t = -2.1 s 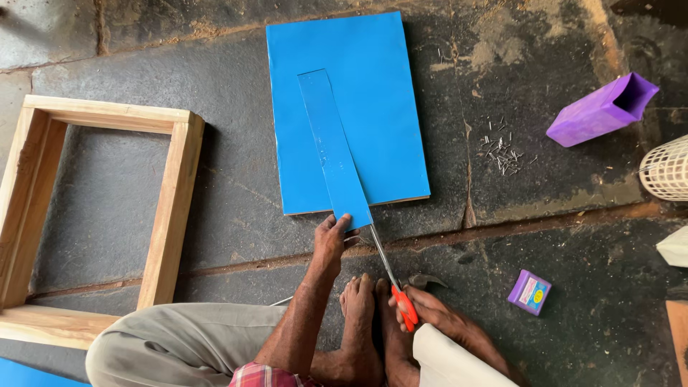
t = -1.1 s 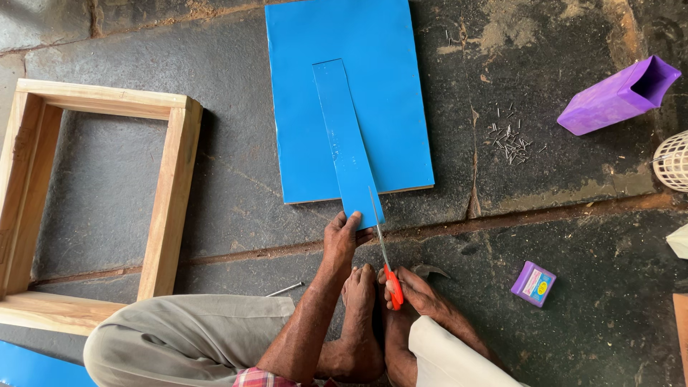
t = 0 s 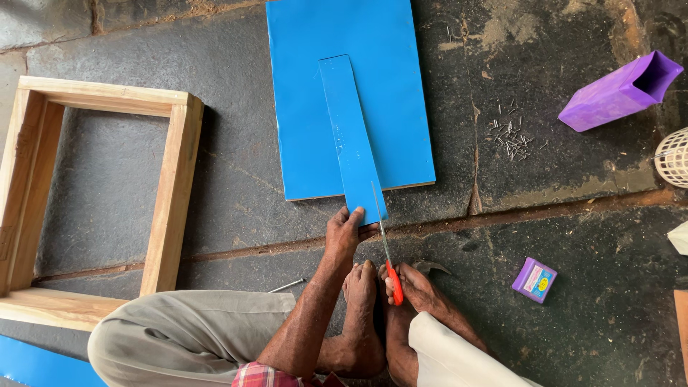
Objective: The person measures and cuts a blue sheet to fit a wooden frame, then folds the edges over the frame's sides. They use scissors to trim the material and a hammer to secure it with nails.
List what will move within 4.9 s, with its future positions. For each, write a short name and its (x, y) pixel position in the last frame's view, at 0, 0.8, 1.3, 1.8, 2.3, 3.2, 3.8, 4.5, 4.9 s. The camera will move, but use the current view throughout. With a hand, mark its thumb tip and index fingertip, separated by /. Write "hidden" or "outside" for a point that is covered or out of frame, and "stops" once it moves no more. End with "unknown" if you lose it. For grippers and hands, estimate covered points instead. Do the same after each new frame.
orange-handled scissors: (389, 263) (391, 264) (394, 256) (394, 260) (403, 254) (413, 253) (421, 254) (422, 254) (430, 250)
wide blue sheet strip: (353, 140) (356, 140) (366, 141) (372, 144) (377, 149) (386, 158) (397, 170) (410, 166) (411, 175)
left hand: (358, 210)/(362, 207) (360, 210)/(365, 209) (369, 215)/(371, 210) (372, 217)/(375, 214) (387, 236)/(361, 209) (391, 243)/(404, 226) (400, 253)/(413, 236) (405, 249)/(415, 232) (413, 254)/(424, 239)
right hand: (396, 277)/(383, 277) (392, 282)/(386, 279) (396, 271)/(390, 271) (395, 275)/(390, 273) (402, 267)/(397, 266) (413, 267)/(404, 273) (423, 264)/(411, 268) (421, 268)/(414, 273) (435, 258)/(418, 269)

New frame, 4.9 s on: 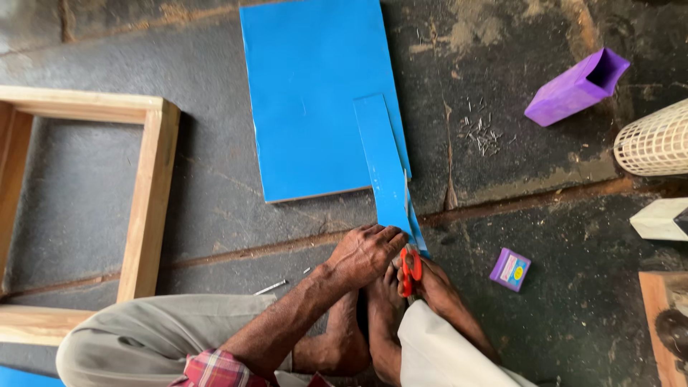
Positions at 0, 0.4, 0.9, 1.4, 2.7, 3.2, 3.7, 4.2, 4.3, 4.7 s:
orange-handled scissors: (410, 247) (414, 250) (417, 240) (421, 258) (421, 261) (421, 266) (420, 266) (422, 270) (424, 272) (420, 278)
wide blue sheet strip: (387, 174) (385, 183) (397, 177) (396, 177) (403, 179) (404, 187) (414, 187) (407, 192) (410, 191) (408, 199)
left hand: (392, 251)/(402, 236) (402, 273)/(403, 230) (384, 266)/(404, 230) (394, 243)/(411, 230) (399, 238)/(419, 229) (403, 252)/(419, 245) (406, 252)/(426, 242) (409, 258)/(427, 247) (412, 260)/(430, 249) (411, 266)/(430, 256)
right hand: (414, 254)/(398, 266) (420, 259)/(406, 268) (440, 252)/(413, 265) (426, 260)/(408, 266) (420, 264)/(411, 270) (425, 259)/(412, 271) (417, 265)/(412, 274) (421, 258)/(414, 266) (421, 259)/(415, 268) (424, 258)/(412, 261)

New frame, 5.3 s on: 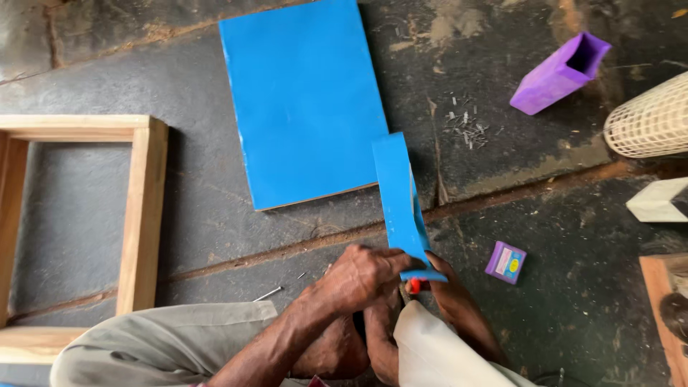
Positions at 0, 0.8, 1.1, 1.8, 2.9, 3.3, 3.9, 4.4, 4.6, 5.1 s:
orange-handled scissors: (416, 284) (426, 250) (424, 278) (427, 247) (418, 192) (424, 226) (425, 229) (416, 230) (414, 230) (519, 224)
wide blue sheet strip: (400, 210) (405, 221) (403, 215) (407, 228) (412, 237) (413, 248) (409, 258) (394, 267) (390, 265) (1, 216)
left hand: (401, 278)/(420, 266) (409, 289)/(420, 277) (396, 275)/(413, 263) (404, 296)/(420, 283) (409, 303)/(423, 292) (404, 326)/(432, 317) (381, 348)/(410, 330) (340, 370)/(383, 351) (332, 376)/(367, 349) (243, 285)/(247, 275)
right hand: (418, 263)/(407, 265) (428, 259)/(412, 258) (426, 263)/(415, 266) (426, 247)/(414, 255) (428, 247)/(417, 248) (417, 244)/(414, 252) (432, 241)/(425, 256) (429, 239)/(411, 250) (424, 238)/(413, 248) (507, 245)/(514, 248)

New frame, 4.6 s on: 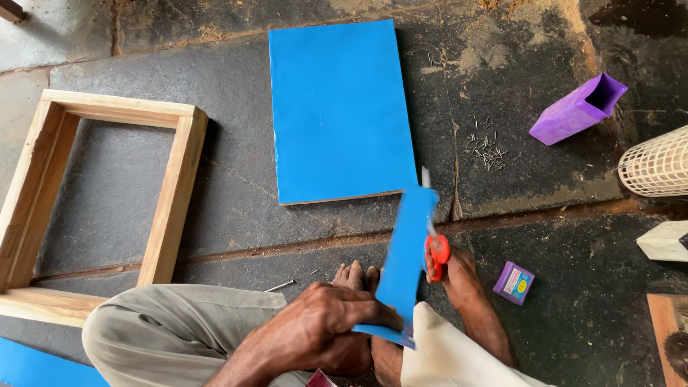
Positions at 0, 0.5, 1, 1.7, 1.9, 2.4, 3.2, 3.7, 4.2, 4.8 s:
orange-handled scissors: (432, 231) (533, 239) (543, 251) stops
wide blue sheet strip: (404, 264) (43, 180) (45, 256) (49, 363) stops
long narrow blue strip: hidden (418, 273) (418, 273) (378, 235) (363, 228) (390, 198) (378, 217) (347, 222) (335, 217) (319, 209)
left hand: (358, 343)/(393, 321) (261, 269)/(265, 261) (266, 264)/(268, 256) (290, 242)/(292, 231) (335, 238)/(331, 218) (313, 236)/(333, 244) (318, 210)/(322, 214) (300, 218)/(304, 219) (292, 206)/(292, 207) (300, 200)/(306, 204)
right hand: (439, 241)/(427, 251) (517, 259)/(523, 264) (460, 251)/(466, 253) (376, 232)/(375, 241) (351, 211)/(348, 218) (439, 181)/(433, 174) (410, 223)/(414, 221) (322, 202)/(322, 178) (319, 185)/(323, 179) (307, 189)/(306, 180)

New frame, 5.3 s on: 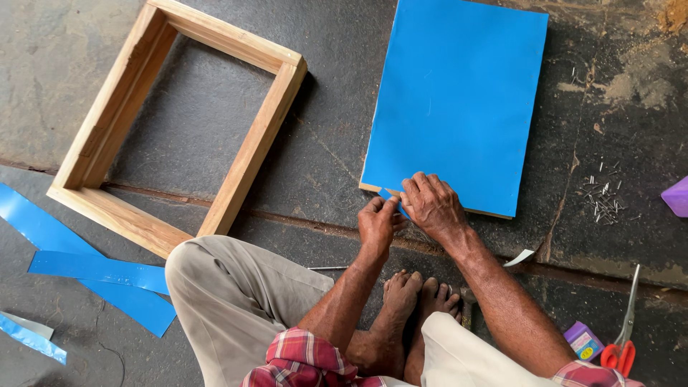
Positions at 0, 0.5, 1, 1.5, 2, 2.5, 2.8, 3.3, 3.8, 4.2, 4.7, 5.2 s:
orange-handled scissors: (627, 326) (627, 326) (627, 326) (627, 326) (627, 326) (627, 326) (627, 326) (627, 326) (632, 311) (615, 342) (592, 347) (498, 298)
long narrow blue strip: (405, 215) (404, 202) (444, 221) (444, 215) (448, 210) (450, 213) (450, 212) (452, 211) (452, 212) (450, 216) (455, 215) (457, 214)
left hand: (393, 199)/(397, 202) (386, 192)/(391, 196) (383, 191)/(387, 194) (382, 193)/(386, 195) (384, 194)/(385, 194) (380, 193)/(383, 193) (381, 192)/(384, 193) (490, 225)/(486, 225) (487, 219)/(482, 220) (488, 222)/(483, 223) (492, 222)/(488, 224) (494, 222)/(491, 225)
right hand: (405, 193)/(410, 184) (404, 198)/(411, 189) (475, 239)/(486, 228) (506, 236)/(511, 239) (517, 219)/(520, 223) (522, 236)/(538, 222) (524, 233)/(532, 230) (528, 227)/(531, 229) (633, 314)/(647, 309) (625, 376)/(646, 376) (609, 376)/(589, 371) (536, 329)/(503, 322)

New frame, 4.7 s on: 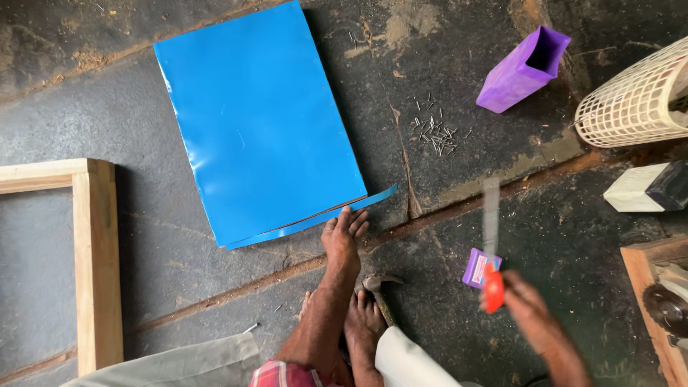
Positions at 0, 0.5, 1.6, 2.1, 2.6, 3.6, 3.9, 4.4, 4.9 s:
orange-handled scissors: (491, 256) (393, 267) (382, 242) (394, 245) (436, 295) (425, 321) stops
long narrow blue strip: (314, 220) (314, 219) (315, 219) (298, 224) stops
right hand: (494, 284)/(486, 286) (409, 289)/(396, 292) (391, 256)/(384, 261) (397, 277)/(394, 271) (454, 326)/(453, 309) (367, 199)/(365, 201) (366, 199)/(364, 200) (369, 201)/(371, 199) (370, 200)/(373, 198)

